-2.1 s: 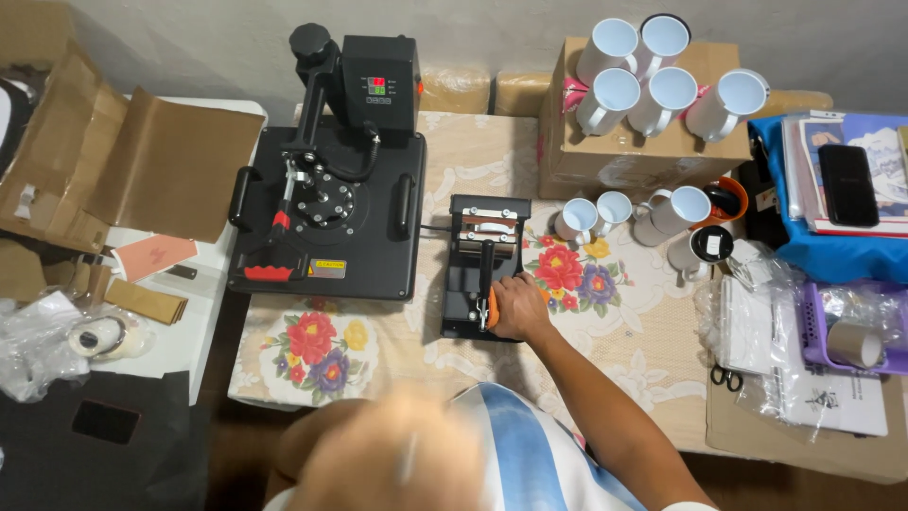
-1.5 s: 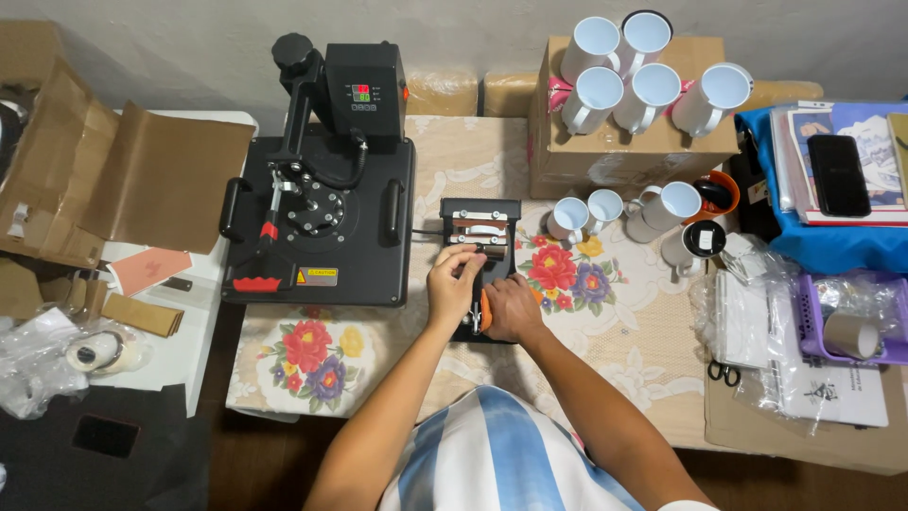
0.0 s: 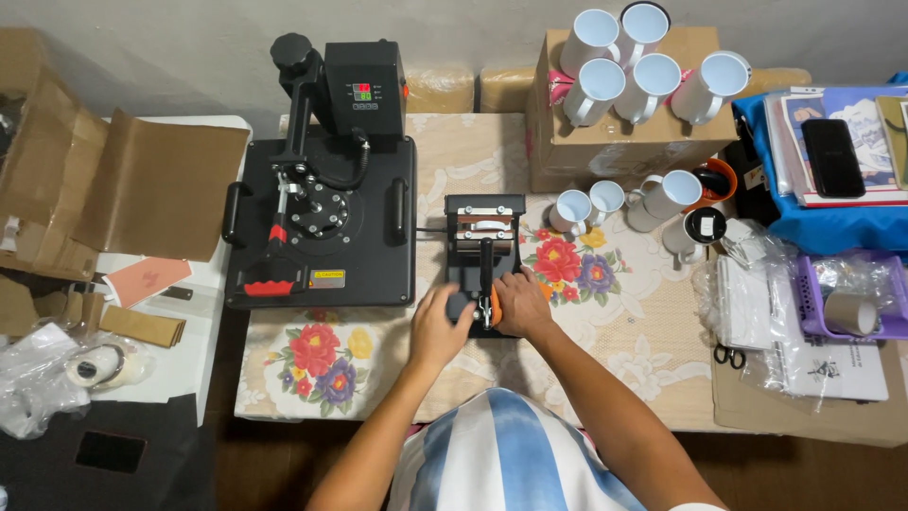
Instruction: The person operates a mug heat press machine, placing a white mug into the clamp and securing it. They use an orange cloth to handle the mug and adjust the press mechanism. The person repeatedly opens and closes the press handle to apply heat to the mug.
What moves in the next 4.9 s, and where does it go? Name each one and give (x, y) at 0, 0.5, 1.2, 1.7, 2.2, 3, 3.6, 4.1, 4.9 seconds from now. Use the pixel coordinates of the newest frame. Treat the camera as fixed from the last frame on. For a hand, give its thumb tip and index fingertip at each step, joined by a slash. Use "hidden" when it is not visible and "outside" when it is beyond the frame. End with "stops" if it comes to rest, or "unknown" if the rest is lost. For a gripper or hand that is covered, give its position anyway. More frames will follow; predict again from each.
orange cloth: (499, 305) (512, 302) (510, 306) (521, 279) (523, 304) (520, 303) stops
left hand: (470, 309)/(455, 290) (499, 225)/(497, 237) (495, 227)/(492, 238) stops
right hand: (498, 322)/(499, 295) (502, 318)/(496, 283) (503, 326)/(493, 282) (533, 288)/(521, 284) (525, 368)/(526, 352) (500, 299)/(501, 288) (501, 313)/(501, 294) stops

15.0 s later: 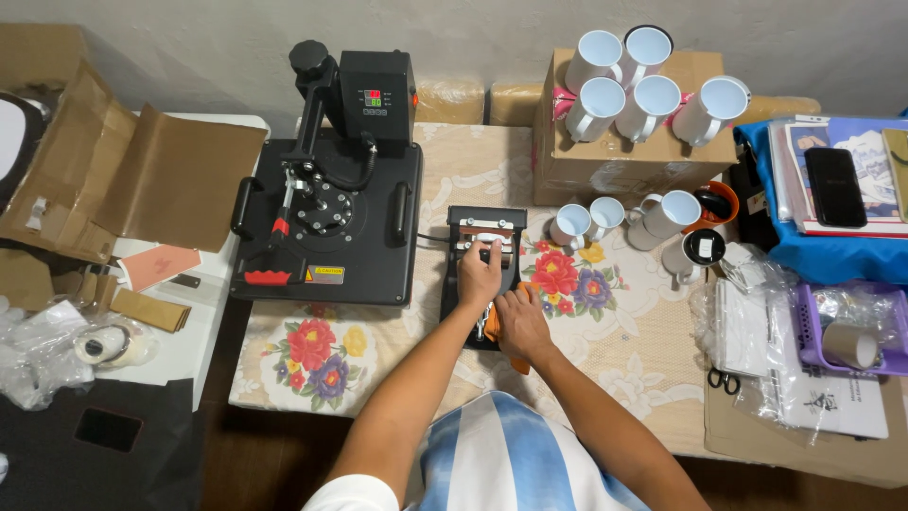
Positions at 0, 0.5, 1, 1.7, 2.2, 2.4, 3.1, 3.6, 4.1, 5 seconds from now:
orange cloth: (512, 319) (513, 323) (545, 308) (514, 308) (510, 312) stops
left hand: (497, 242)/(490, 255) (504, 247)/(503, 270) (501, 248)/(501, 270) (501, 247)/(501, 271) (498, 247)/(498, 270) stops
right hand: (504, 336)/(500, 308) (501, 343)/(496, 303) (541, 304)/(553, 296) (506, 351)/(499, 297) (508, 337)/(499, 306) stops

